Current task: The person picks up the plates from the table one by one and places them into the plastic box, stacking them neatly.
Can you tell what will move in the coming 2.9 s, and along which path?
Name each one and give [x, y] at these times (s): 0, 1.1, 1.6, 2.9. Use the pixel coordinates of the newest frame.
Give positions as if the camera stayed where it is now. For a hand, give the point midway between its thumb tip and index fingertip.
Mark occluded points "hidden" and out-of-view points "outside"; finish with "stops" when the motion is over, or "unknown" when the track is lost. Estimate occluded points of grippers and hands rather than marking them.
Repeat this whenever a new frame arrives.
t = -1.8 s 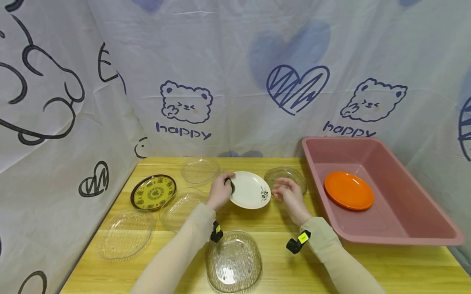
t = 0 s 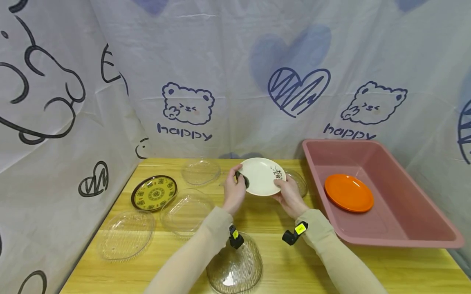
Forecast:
white plate with dark green patch: [261, 176] [269, 176] [277, 169] [340, 159]
left hand: [240, 168] [238, 165] [245, 164] [301, 183]
right hand: [272, 174] [280, 173] [289, 166] [348, 161]

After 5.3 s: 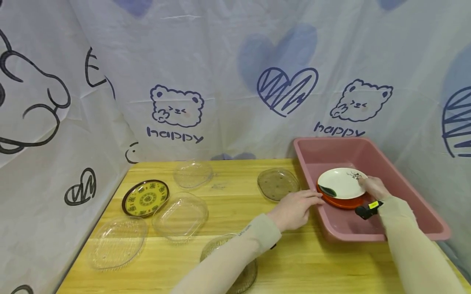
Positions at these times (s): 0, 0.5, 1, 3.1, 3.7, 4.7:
left hand: [310, 201] [309, 201] [309, 201] [309, 201] [279, 184] [172, 171]

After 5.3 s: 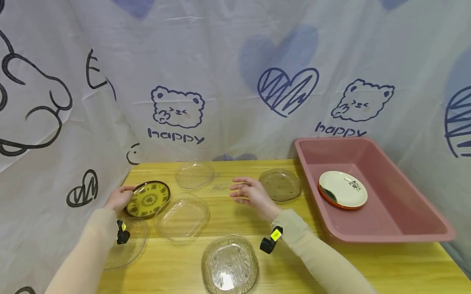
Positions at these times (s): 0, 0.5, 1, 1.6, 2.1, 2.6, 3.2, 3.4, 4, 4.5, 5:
yellow patterned plate with dark rim: [147, 199] hidden hidden [151, 196] [149, 193] [147, 187] [160, 173] [170, 169] [206, 168] [231, 180] [245, 187]
right hand: [234, 182] [230, 188] [228, 189] [228, 189] [229, 190] [230, 190] [237, 187] [240, 186] [249, 181] [256, 176] [256, 179]

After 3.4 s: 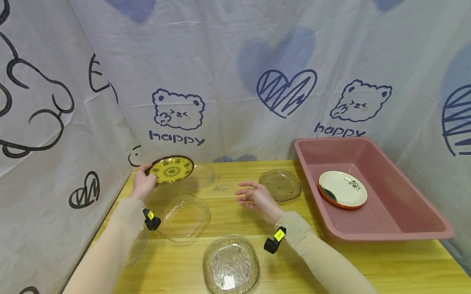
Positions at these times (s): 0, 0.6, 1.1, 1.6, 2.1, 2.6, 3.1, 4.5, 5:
yellow patterned plate with dark rim: [171, 170] [206, 168] [231, 179] [245, 186] [246, 186] [251, 183] [266, 172] [332, 158] [344, 162]
left hand: [155, 168] [189, 164] [214, 170] [227, 175] [229, 176] [231, 173] [234, 168] [309, 194] [313, 203]
right hand: [240, 187] [249, 182] [256, 176] [256, 179] [257, 180] [261, 177] [276, 167] [336, 159] [347, 163]

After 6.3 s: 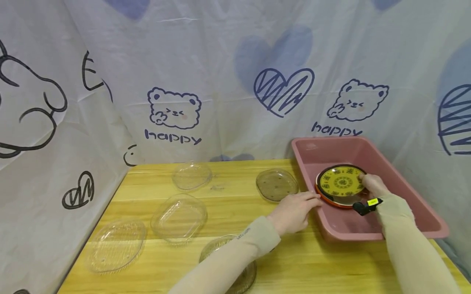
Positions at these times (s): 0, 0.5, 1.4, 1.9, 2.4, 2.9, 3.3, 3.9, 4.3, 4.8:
left hand: [309, 204] [308, 205] [309, 206] [309, 207] [309, 207] [308, 207] [306, 204] [275, 195] [267, 197] [264, 199]
right hand: [350, 176] [351, 181] [353, 182] [353, 188] [353, 188] [353, 189] [351, 173] [327, 152] [311, 151] [293, 161]

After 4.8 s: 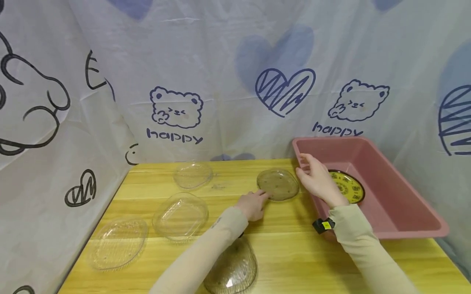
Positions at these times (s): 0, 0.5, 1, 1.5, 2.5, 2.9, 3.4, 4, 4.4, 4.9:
small smoky transparent plate: [277, 185] [267, 190] [247, 197] [246, 198] [246, 198] [246, 196] [243, 191] [242, 189] [243, 184] [249, 180]
left hand: [265, 198] [251, 198] [234, 198] [230, 190] [230, 191] [229, 188] [227, 180] [224, 181] [224, 175] [229, 172]
right hand: [294, 161] [274, 170] [265, 178] [262, 180] [263, 183] [262, 183] [263, 183] [264, 183] [266, 179] [266, 173]

